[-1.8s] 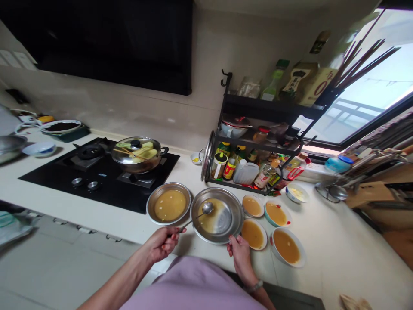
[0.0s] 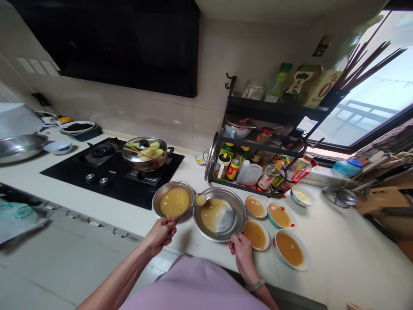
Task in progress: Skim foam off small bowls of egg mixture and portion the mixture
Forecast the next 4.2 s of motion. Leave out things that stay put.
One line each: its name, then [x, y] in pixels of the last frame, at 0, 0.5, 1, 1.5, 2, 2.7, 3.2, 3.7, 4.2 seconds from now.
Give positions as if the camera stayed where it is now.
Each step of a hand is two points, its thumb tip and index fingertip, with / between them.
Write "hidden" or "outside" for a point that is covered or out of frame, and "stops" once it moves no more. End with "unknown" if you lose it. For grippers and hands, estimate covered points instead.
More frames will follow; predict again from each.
long-handled metal spoon: [187, 210] [167, 207] [180, 205] [194, 210] [192, 218] [173, 207] [174, 202] [196, 211] [192, 218]
left hand: [182, 221]/[178, 223] [158, 222]/[160, 223] [166, 227]/[171, 220] [182, 226]/[189, 225] [187, 223]/[184, 227] [165, 217]/[165, 220] [160, 220]/[165, 215] [181, 224]/[186, 224] [186, 223]/[180, 228]

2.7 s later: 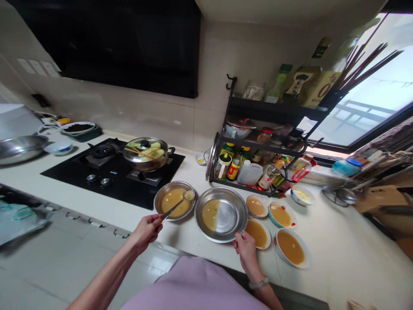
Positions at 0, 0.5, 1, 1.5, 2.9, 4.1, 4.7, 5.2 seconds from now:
long-handled metal spoon: [176, 207] [176, 202] [197, 210] [194, 217] [188, 214] [186, 205] [196, 216] [194, 212]
left hand: [168, 217]/[167, 220] [163, 220]/[167, 214] [183, 223]/[188, 223] [188, 222]/[182, 227] [178, 226]/[176, 226] [172, 223]/[177, 217] [188, 224]/[185, 229] [186, 222]/[182, 226]

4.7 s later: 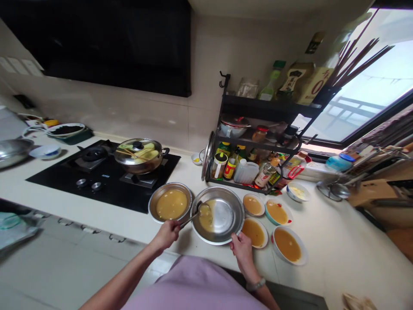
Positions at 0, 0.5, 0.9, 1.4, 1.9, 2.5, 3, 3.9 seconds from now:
long-handled metal spoon: [192, 218] [190, 215] [192, 217] [175, 210] [162, 205] [187, 211] [191, 211] [187, 223]
left hand: [184, 227]/[180, 232] [182, 225]/[178, 230] [183, 225]/[180, 228] [165, 222]/[163, 223] [148, 225]/[152, 219] [172, 227]/[178, 222] [177, 227]/[182, 225] [180, 230]/[177, 235]

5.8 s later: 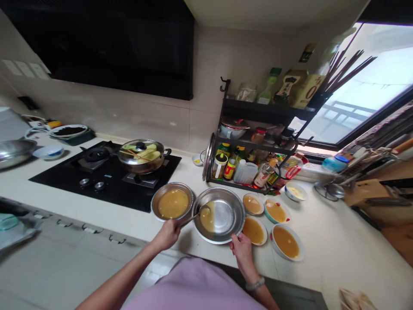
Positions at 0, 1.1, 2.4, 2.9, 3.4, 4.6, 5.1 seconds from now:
long-handled metal spoon: [192, 218] [174, 206] [171, 204] [170, 205] [190, 208] [178, 210] [163, 208]
left hand: [181, 226]/[182, 232] [164, 218]/[163, 218] [159, 222]/[163, 216] [155, 224]/[159, 219] [175, 224]/[181, 220] [168, 221]/[165, 222] [151, 224]/[155, 222]

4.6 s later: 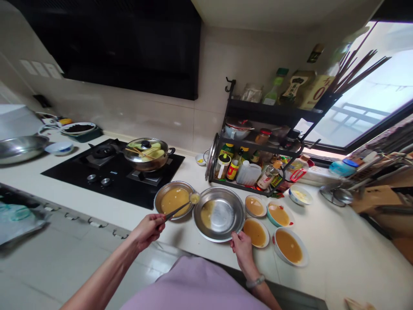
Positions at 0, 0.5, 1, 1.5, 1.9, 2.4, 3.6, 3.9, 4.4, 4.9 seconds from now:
long-handled metal spoon: [180, 208] [165, 205] [165, 204] [195, 210] [193, 218] [189, 219] [164, 200] [185, 205] [193, 217] [189, 218]
left hand: [170, 219]/[168, 219] [153, 221]/[158, 219] [153, 223]/[158, 216] [180, 226]/[186, 222] [184, 225]/[184, 230] [183, 224]/[178, 227] [150, 221]/[155, 214] [169, 223]/[175, 217] [184, 225]/[186, 228] [181, 224]/[179, 227]

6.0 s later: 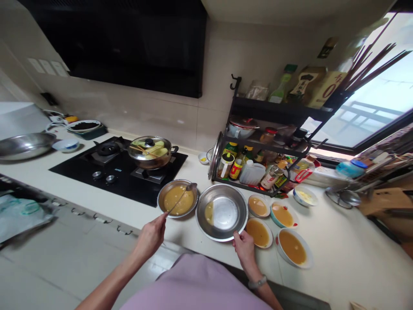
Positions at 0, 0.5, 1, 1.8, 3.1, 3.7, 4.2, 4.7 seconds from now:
long-handled metal spoon: [178, 201] [198, 210] [195, 221] [170, 208] [200, 210] [200, 221] [179, 206] [164, 204]
left hand: [164, 221]/[169, 214] [181, 224]/[187, 222] [186, 225]/[182, 228] [159, 219]/[160, 221] [185, 224]/[189, 226] [189, 225]/[188, 227] [168, 216]/[167, 218] [149, 219]/[155, 218]

